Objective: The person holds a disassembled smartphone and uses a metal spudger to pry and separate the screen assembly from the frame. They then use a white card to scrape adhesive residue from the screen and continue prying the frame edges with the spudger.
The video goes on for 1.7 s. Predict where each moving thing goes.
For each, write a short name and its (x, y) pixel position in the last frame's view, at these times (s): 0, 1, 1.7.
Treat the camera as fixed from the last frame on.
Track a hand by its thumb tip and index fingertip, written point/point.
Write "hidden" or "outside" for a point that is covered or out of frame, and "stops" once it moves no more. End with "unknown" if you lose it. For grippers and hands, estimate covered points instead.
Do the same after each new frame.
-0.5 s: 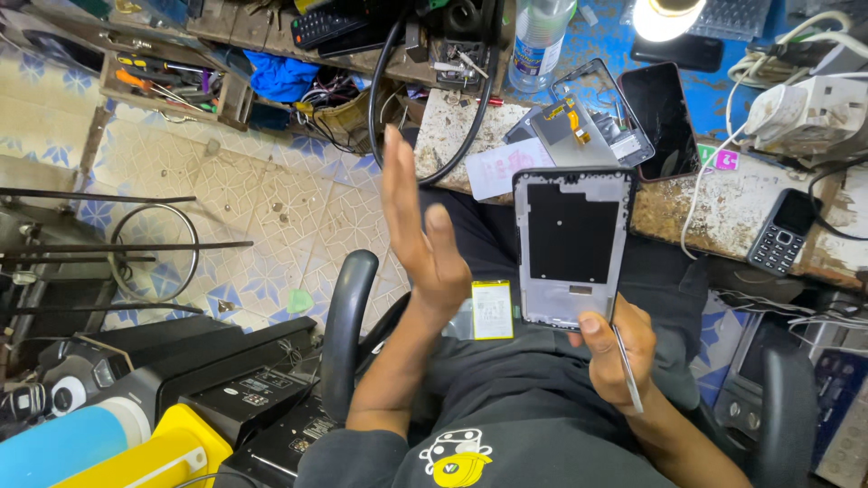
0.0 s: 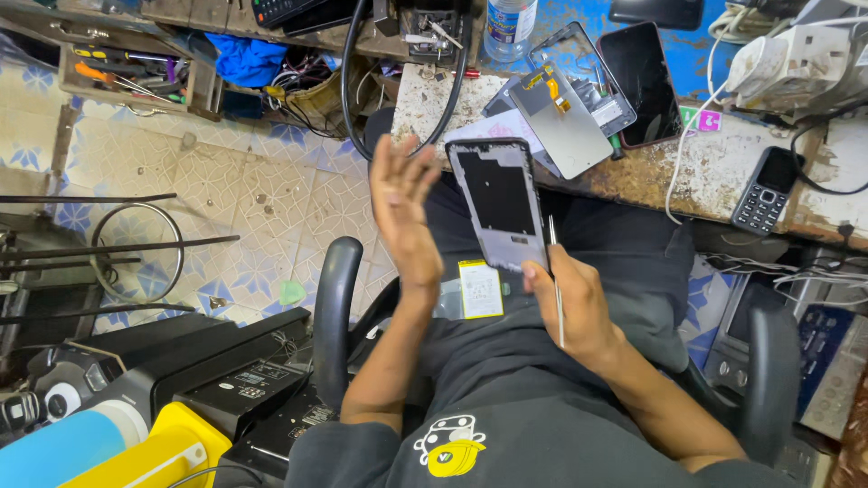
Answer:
disassembled smartphone frame: (499, 205) (431, 175) (463, 179)
metal spudger: (556, 282) (672, 157) (708, 155)
left hand: (394, 198)/(386, 145) (397, 175)/(447, 148) (420, 181)/(490, 164)
right hand: (534, 269)/(534, 292) (666, 181)/(679, 163) (617, 166)/(625, 152)

